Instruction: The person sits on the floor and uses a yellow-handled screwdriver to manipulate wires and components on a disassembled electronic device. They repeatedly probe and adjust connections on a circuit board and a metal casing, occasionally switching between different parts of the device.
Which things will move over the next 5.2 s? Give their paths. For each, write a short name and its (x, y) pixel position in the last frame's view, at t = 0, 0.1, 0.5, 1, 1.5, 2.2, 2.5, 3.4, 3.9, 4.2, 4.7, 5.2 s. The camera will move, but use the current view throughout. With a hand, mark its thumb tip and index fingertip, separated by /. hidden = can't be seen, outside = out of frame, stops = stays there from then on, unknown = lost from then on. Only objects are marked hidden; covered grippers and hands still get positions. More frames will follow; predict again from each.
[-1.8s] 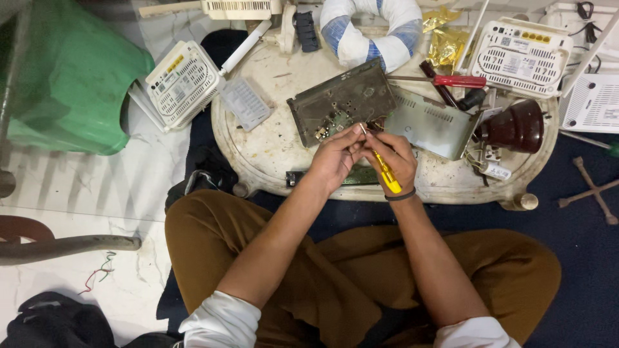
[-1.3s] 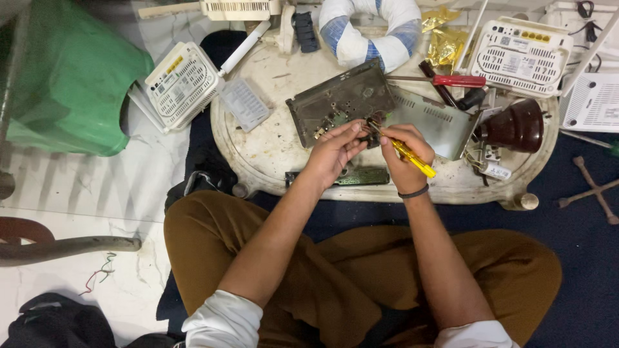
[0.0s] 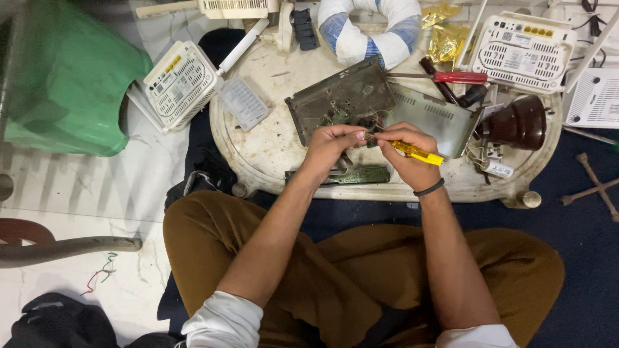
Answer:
yellow-handled screwdriver: (414, 152) (415, 151) (417, 150) (416, 148) (439, 139) (393, 140) (399, 135) (390, 136) (390, 137) (389, 136) (393, 134) (395, 131)
right hand: (381, 143)/(379, 137) (381, 143)/(379, 138) (384, 145)/(380, 140) (388, 143)/(385, 138) (426, 127)/(408, 139) (375, 137)/(376, 130) (379, 136)/(377, 133) (376, 138)/(378, 133) (379, 141)/(377, 139) (380, 142)/(379, 140) (377, 139)/(378, 137) (376, 137)/(380, 132)

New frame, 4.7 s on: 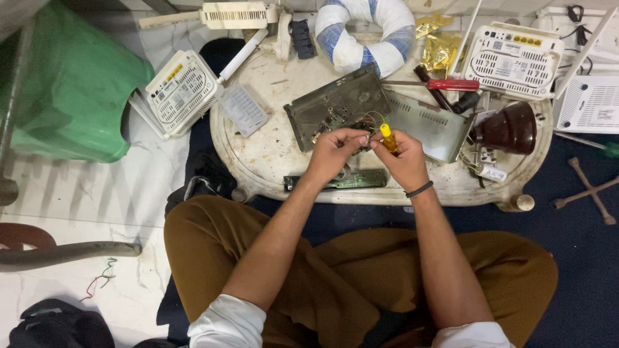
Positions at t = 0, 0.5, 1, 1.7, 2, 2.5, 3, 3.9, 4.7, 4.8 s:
yellow-handled screwdriver: (389, 139) (391, 136) (391, 139) (389, 144) (388, 154) (389, 153) (388, 152) (396, 144) (387, 148) (386, 150)
small green circuit board with wires: (366, 136) (365, 136) (366, 134) (369, 140) (366, 155) stops
left hand: (363, 141)/(367, 135) (365, 146)/(367, 134) (366, 152)/(369, 139) (364, 157)/(369, 144) (363, 164)/(372, 154) (364, 159)/(376, 154) (365, 155)/(376, 153) (362, 149)/(369, 144) (359, 150)/(365, 150) (358, 149)/(365, 149)
right hand: (374, 145)/(375, 143) (373, 143)/(377, 138) (376, 147)/(371, 144) (375, 155)/(372, 155) (369, 161)/(369, 161) (368, 161)/(366, 158) (369, 160)/(367, 158) (373, 150)/(373, 147) (375, 147)/(380, 138) (373, 148)/(378, 139)

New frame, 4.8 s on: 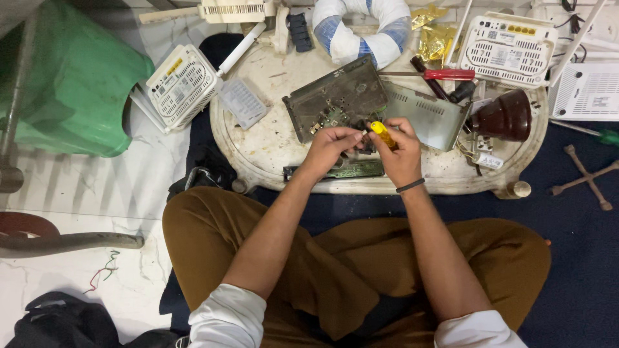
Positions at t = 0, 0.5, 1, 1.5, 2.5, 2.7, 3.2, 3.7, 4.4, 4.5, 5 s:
yellow-handled screwdriver: (384, 135) (377, 141) (375, 142) (398, 129) (395, 127) (375, 141) stops
left hand: (357, 136)/(364, 137) (356, 139)/(362, 141) (357, 142)/(360, 144) (353, 132)/(361, 135) (338, 126)/(346, 128) (339, 125)/(347, 129) (349, 132)/(359, 134) (351, 137)/(363, 134) stops
right hand: (372, 134)/(376, 125) (370, 141)/(370, 131) (370, 143)/(370, 134) (383, 128)/(383, 119) (379, 130)/(374, 119) (364, 145)/(370, 131) (369, 138)/(373, 137) (365, 139)/(372, 139) (365, 139)/(371, 132) stops

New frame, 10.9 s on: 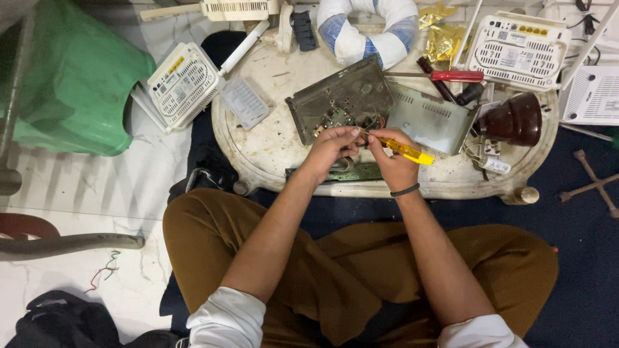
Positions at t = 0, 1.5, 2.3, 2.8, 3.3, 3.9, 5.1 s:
yellow-handled screwdriver: (405, 151) (407, 150) (433, 137) (384, 137) (381, 135) (379, 135) (384, 131)
right hand: (370, 138)/(374, 133) (371, 138)/(372, 132) (396, 133)/(391, 139) (375, 138)/(379, 129) stops

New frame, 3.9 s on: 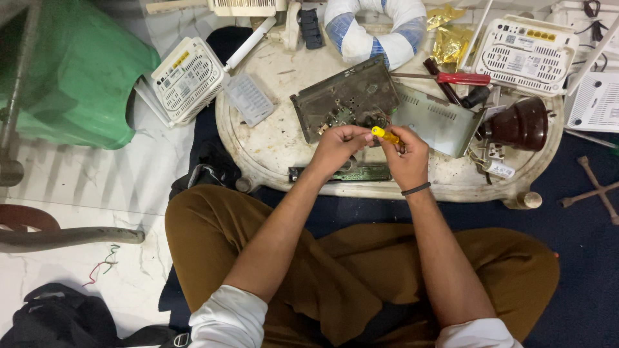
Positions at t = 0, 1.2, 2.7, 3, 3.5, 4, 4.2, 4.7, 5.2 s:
yellow-handled screwdriver: (386, 135) (391, 131) (440, 135) (428, 123) (422, 133) (394, 127) (386, 131) (364, 128) (361, 131)
small green circuit board with wires: (370, 130) (373, 132) (371, 140) (367, 121) (379, 111) (350, 117) stops
left hand: (369, 138)/(372, 135) (364, 135)/(368, 132) (360, 134)/(357, 127) (342, 116)/(345, 115) (350, 117)/(356, 100) (340, 112)/(354, 101) (328, 104)/(361, 107) stops
right hand: (382, 138)/(385, 131) (381, 137)/(386, 127) (416, 145)/(416, 133) (406, 138)/(405, 126) (396, 136)/(401, 130) (387, 141)/(390, 127) (383, 144)/(387, 129) (372, 147)/(375, 139) (367, 153)/(371, 152)

